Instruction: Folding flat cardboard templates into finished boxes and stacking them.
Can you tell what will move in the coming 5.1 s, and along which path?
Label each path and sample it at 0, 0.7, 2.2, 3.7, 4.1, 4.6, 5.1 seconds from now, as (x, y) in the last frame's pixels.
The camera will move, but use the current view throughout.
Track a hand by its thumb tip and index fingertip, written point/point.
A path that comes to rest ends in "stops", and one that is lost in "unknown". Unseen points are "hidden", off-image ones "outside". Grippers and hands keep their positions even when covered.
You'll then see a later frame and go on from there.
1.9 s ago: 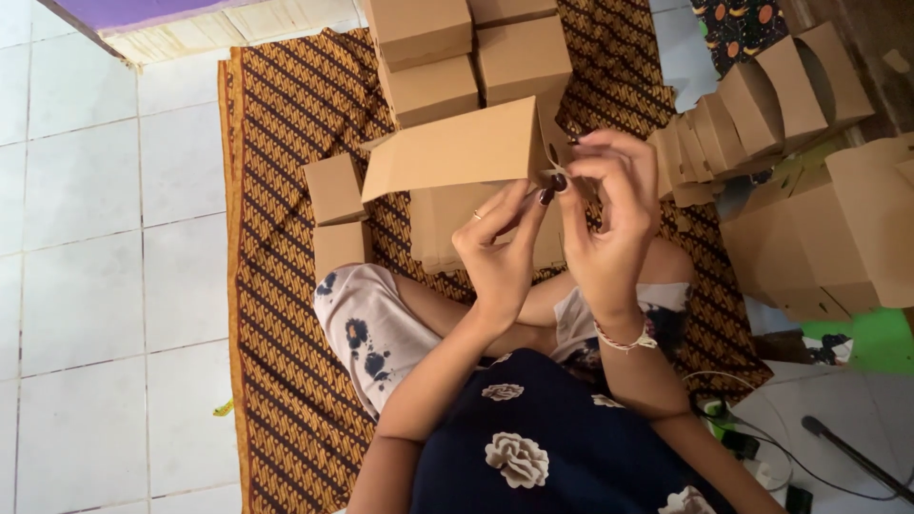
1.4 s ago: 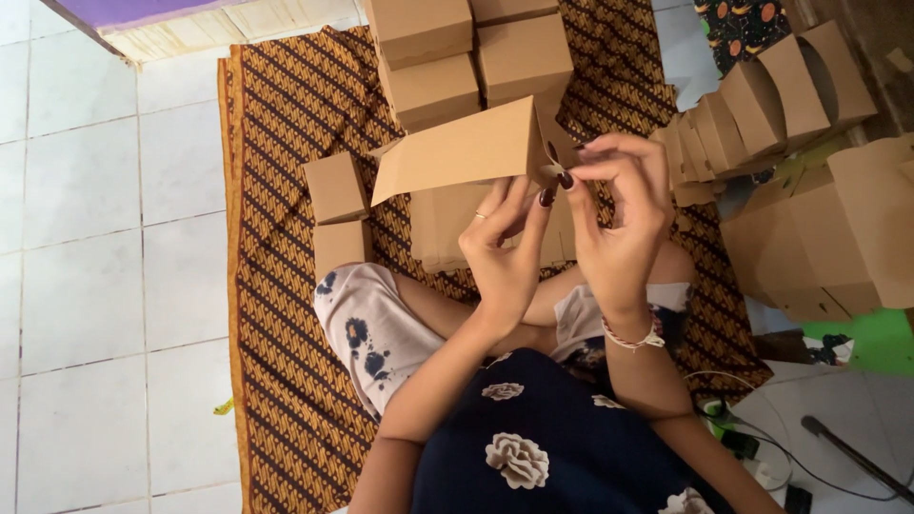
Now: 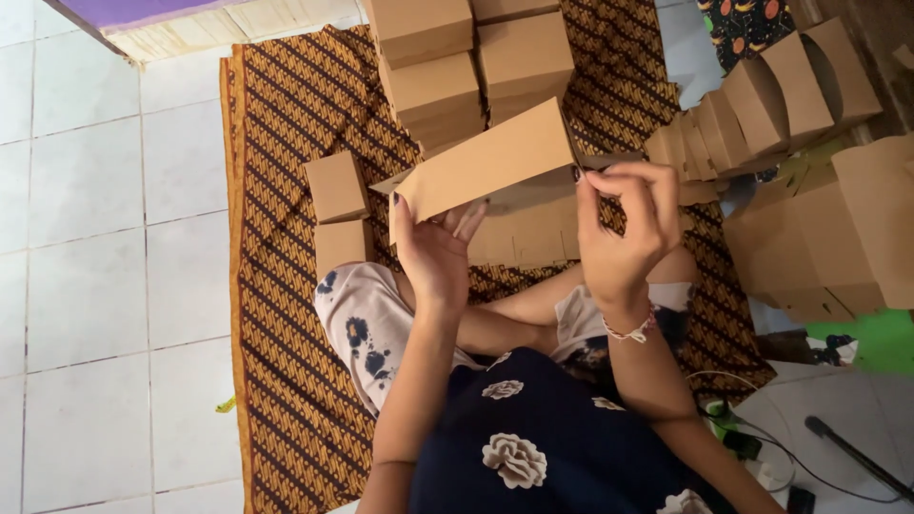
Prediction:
brown cardboard box template with scalloped lid: (488, 161) (452, 181) (459, 176) (468, 172) stops
left hand: (391, 196)/(432, 182) (456, 231)/(470, 205) (508, 184)/(522, 175) (487, 179)/(502, 165) (486, 177)/(498, 164) (478, 184)/(484, 183) (478, 177)/(492, 167)
right hand: (592, 162)/(586, 176) (444, 235)/(433, 198) (485, 142)/(489, 126) (506, 155)/(508, 144) (503, 144)/(504, 133) (514, 146)/(516, 141) (516, 161)/(516, 139)

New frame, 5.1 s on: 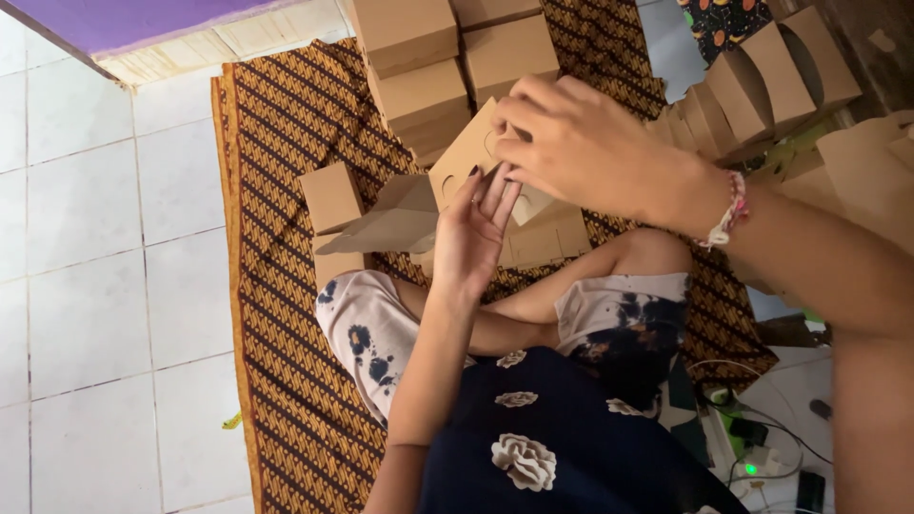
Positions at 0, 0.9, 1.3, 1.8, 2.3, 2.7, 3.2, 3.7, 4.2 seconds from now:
brown cardboard box template with scalloped lid: (460, 171) (516, 205) (501, 162) (451, 140) (466, 163) (473, 165) (465, 158) stops
left hand: (473, 180)/(487, 170) (459, 194)/(511, 199) (423, 175)/(461, 193) (441, 153)/(436, 130) (484, 163)/(477, 144) (498, 167)/(492, 143) (507, 165)/(516, 148) (497, 162)/(495, 147) (500, 170)/(505, 153)
right hand: (510, 163)/(510, 141) (513, 148)/(500, 158) (511, 153)/(511, 160) (506, 94)/(515, 102) (527, 117)/(532, 107) (532, 120)/(540, 113) (525, 126)/(530, 118) (521, 120)/(523, 115) (511, 130)/(512, 121)

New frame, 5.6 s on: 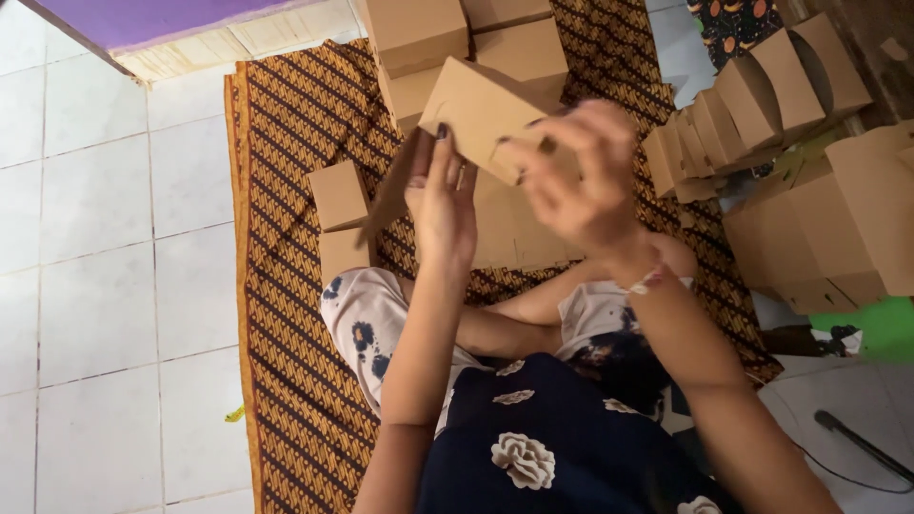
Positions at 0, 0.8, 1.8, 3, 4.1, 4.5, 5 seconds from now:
brown cardboard box template with scalloped lid: (478, 121) (486, 131) (476, 116) (452, 135) (444, 134) (456, 139) (448, 154)
left hand: (444, 139)/(437, 123) (383, 153)/(407, 141) (482, 187)/(491, 158) (418, 157)/(433, 178) (454, 160)/(472, 169) (500, 164)/(493, 154) (531, 164)/(508, 150)
right hand: (525, 145)/(512, 145) (549, 132)/(557, 73) (563, 72)/(574, 78) (537, 120)/(512, 123) (513, 121)/(503, 115) (514, 112)/(505, 114) (504, 113)/(504, 118)

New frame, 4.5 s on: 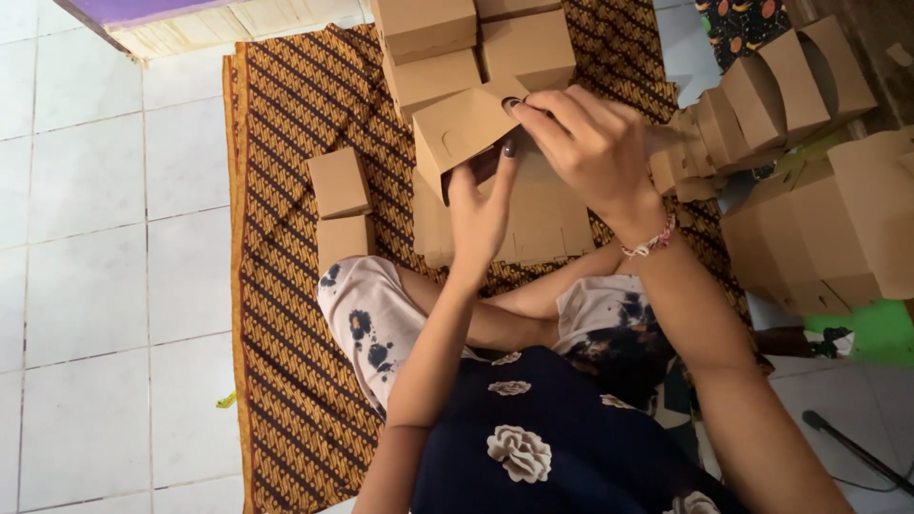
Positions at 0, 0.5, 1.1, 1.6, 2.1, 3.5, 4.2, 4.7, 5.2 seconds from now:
brown cardboard box template with scalloped lid: (468, 128) (460, 144) (475, 128) (487, 118) (495, 114) (483, 112) (473, 115) (463, 121) (426, 125)
left hand: (513, 156)/(504, 146) (542, 158)/(518, 143) (498, 144)/(506, 136) (528, 153)/(531, 147) (508, 144)/(510, 130) (498, 143)/(511, 135) (495, 140)/(509, 133) (486, 139)/(489, 132) (456, 135)/(426, 123)
right hand: (529, 103)/(521, 104) (520, 103)/(519, 109) (539, 110)/(539, 112) (545, 103)/(544, 107) (544, 112)/(542, 113) (535, 115)/(537, 114) (536, 124)/(535, 119) (546, 141)/(516, 125) (544, 180)/(547, 157)

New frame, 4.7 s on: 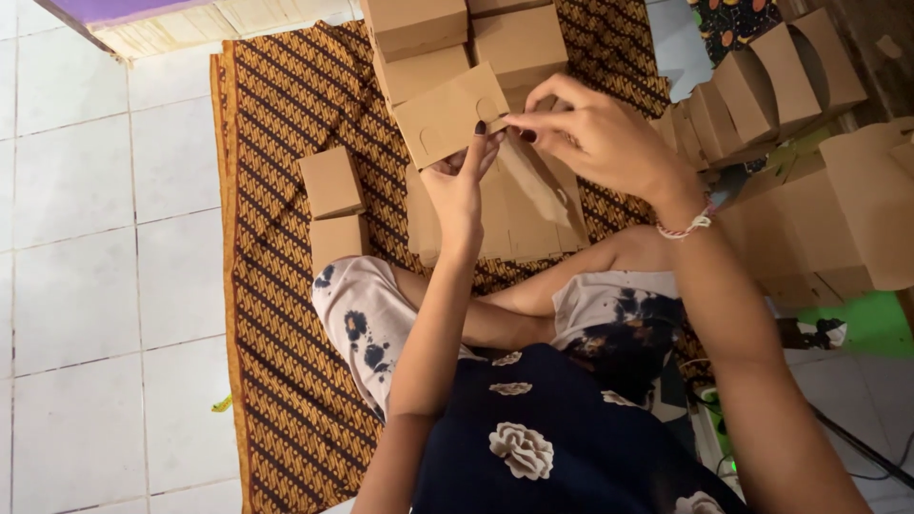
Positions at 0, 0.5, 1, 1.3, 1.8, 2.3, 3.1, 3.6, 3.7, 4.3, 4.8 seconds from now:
brown cardboard box template with scalloped lid: (457, 117) (420, 121) (422, 134) (426, 134) (424, 149) (407, 154) (426, 184) (477, 177) (472, 176) (460, 199) (457, 209)
left hand: (481, 135)/(484, 128) (450, 131)/(420, 119) (451, 139)/(407, 133) (458, 131)/(439, 133) (449, 145)/(433, 162) (422, 164)/(405, 184) (431, 178)/(415, 193) (467, 180)/(487, 190) (488, 182)/(498, 206) (518, 194)/(531, 201) (519, 192)/(534, 185)
right hand: (541, 137)/(511, 121) (539, 176)/(543, 153) (545, 171)/(553, 146) (558, 147)/(559, 137) (556, 150)/(546, 139) (543, 149)/(538, 142) (493, 176)/(497, 181) (501, 170)/(502, 175) (501, 170)/(503, 174) (503, 166)/(503, 170) (501, 156)/(495, 158)

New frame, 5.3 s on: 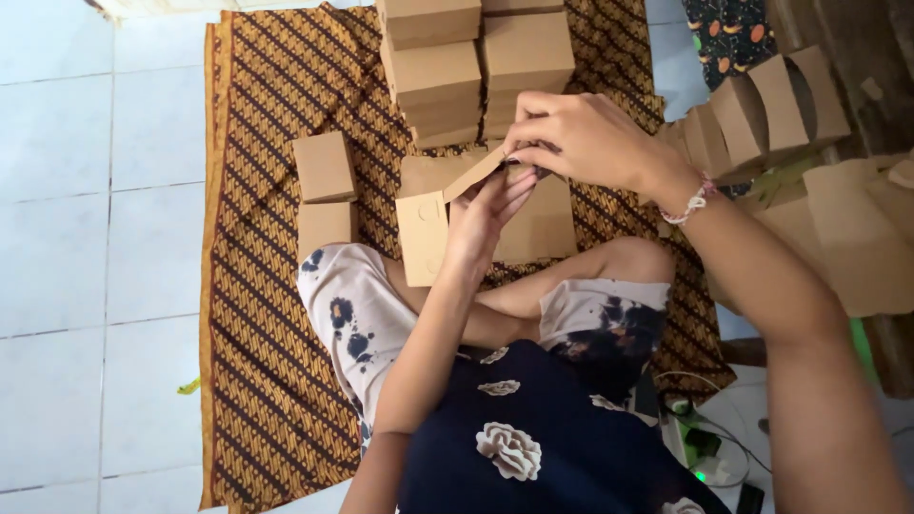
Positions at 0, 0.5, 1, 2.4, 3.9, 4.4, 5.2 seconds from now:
brown cardboard box template with scalloped lid: (454, 207) (452, 206) (456, 205) (452, 204) (455, 204) (449, 196) (458, 139)
left hand: (497, 176)/(511, 165) (500, 176)/(514, 164) (507, 183)/(520, 167) (510, 177)/(515, 165) (491, 171)/(503, 161) (483, 172)/(496, 167) (406, 169)/(410, 158)
right hand: (522, 151)/(515, 150) (526, 150)/(518, 149) (523, 147)/(521, 146) (521, 153)/(524, 153) (517, 154)/(521, 152) (534, 171)/(520, 145) (531, 103)/(534, 71)

